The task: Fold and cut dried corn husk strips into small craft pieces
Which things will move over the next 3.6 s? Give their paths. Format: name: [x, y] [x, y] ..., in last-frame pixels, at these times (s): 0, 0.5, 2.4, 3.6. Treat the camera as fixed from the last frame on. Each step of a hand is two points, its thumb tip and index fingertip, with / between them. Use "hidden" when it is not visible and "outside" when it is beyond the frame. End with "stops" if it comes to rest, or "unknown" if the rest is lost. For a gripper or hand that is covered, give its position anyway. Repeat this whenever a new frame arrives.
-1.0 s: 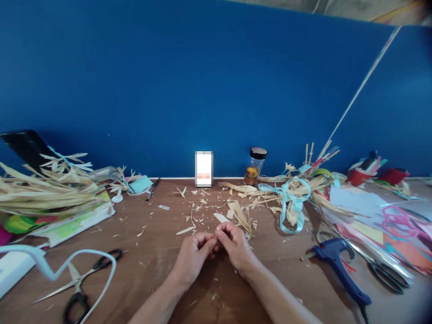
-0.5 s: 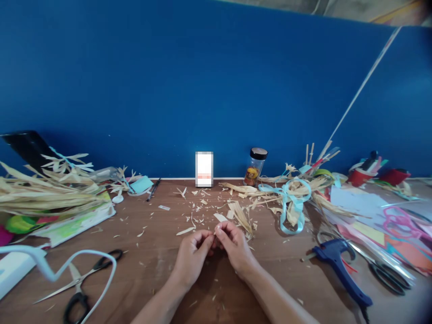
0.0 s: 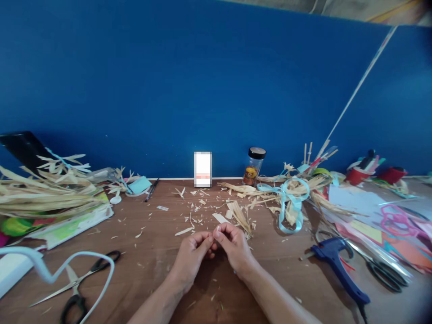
black-handled scissors: [375, 266] [375, 266] outside [250, 252]
blue hot glue gun: [335, 259] [335, 259] [335, 259] [342, 253]
left hand: [216, 236]/[218, 243] [215, 236]/[215, 240] [212, 235]/[211, 235] unknown
right hand: [215, 232]/[216, 236] [216, 229]/[218, 233] outside [330, 275]/[334, 266]

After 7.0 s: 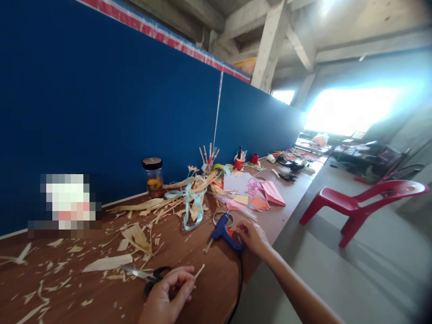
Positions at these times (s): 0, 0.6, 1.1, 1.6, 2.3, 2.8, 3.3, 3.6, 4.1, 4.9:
thin corn husk strip: [198, 273] [210, 248] [214, 247] [214, 249] [213, 247] [214, 250] [215, 251] [215, 252] [210, 226] [209, 229]
blue hot glue gun: [223, 231] [223, 231] [223, 231] [223, 231] [222, 231] [222, 241] [224, 240] [223, 240] [222, 241] [215, 248]
thin tape roll: [221, 219] [221, 219] [221, 219] [221, 219] [222, 220] [221, 226] [222, 226] [222, 226] [224, 226] [221, 229]
left hand: [196, 278]/[195, 287] [209, 252]/[209, 257] [213, 251]/[213, 257] [212, 252]/[212, 259] [210, 252]/[211, 257] [211, 254]/[211, 260] [212, 255]/[213, 261] [212, 256]/[212, 262] [209, 229]/[210, 234] [210, 233]/[210, 238]
right hand: [239, 229]/[237, 227] [241, 225]/[237, 221] [241, 225]/[233, 218] [241, 229]/[232, 220] [232, 219]/[235, 223] [233, 224]/[234, 229] [234, 244]/[235, 244] [234, 243]/[233, 242] [239, 233]/[233, 233] [235, 240]/[228, 236]

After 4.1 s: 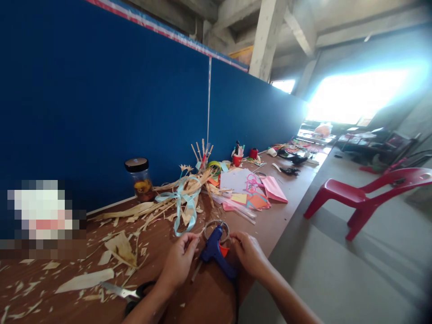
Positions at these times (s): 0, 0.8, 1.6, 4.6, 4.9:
thin corn husk strip: [201, 233] [200, 237] [193, 259] hidden [194, 286]
blue hot glue gun: [214, 249] [207, 258] [206, 256] [204, 252] [204, 252]
left hand: [199, 237]/[201, 241] [200, 241]/[201, 246] [191, 267]/[192, 267] unknown
right hand: [235, 239]/[228, 238] [230, 246]/[223, 242] [217, 279]/[219, 267] [244, 237]/[241, 237] [246, 237]/[244, 239]

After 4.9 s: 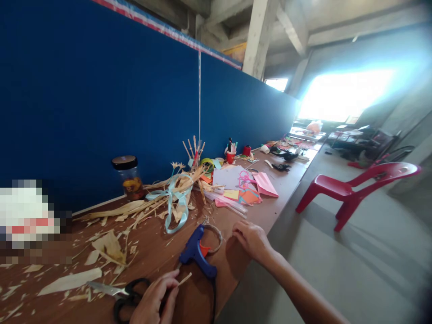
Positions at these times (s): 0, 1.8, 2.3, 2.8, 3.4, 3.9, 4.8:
thin corn husk strip: [184, 280] hidden hidden [178, 277] outside outside outside
right hand: [237, 231]/[235, 233] [228, 240]/[223, 236] [236, 241]/[231, 236] [237, 240]/[231, 238] [93, 311]/[86, 306] [55, 290]/[61, 287] unknown

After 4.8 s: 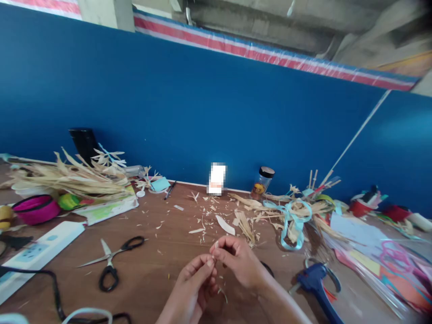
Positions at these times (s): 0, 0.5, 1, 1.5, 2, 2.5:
thin corn husk strip: [214, 258] [225, 267] [232, 282] [230, 294] [228, 293] [226, 288]
left hand: [216, 260]/[214, 262] [229, 270]/[227, 266] [234, 284]/[230, 294] [228, 283]/[229, 265] [226, 284]/[227, 302] [224, 281]/[225, 292]
right hand: [212, 251]/[211, 255] [227, 261]/[225, 268] [237, 276]/[234, 280] [233, 277]/[230, 287] [228, 275]/[228, 288] [227, 269]/[228, 280]

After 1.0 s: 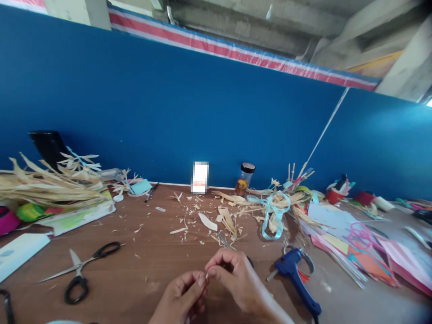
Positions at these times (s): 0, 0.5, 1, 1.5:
thin corn husk strip: [206, 276] [203, 288] [200, 287] [200, 283]
left hand: [208, 277]/[205, 288] [202, 278]/[205, 260] [199, 279]/[201, 296] [198, 276]/[200, 287]
right hand: [211, 269]/[208, 273] [207, 271]/[203, 281] [201, 269]/[200, 282] [202, 264]/[202, 275]

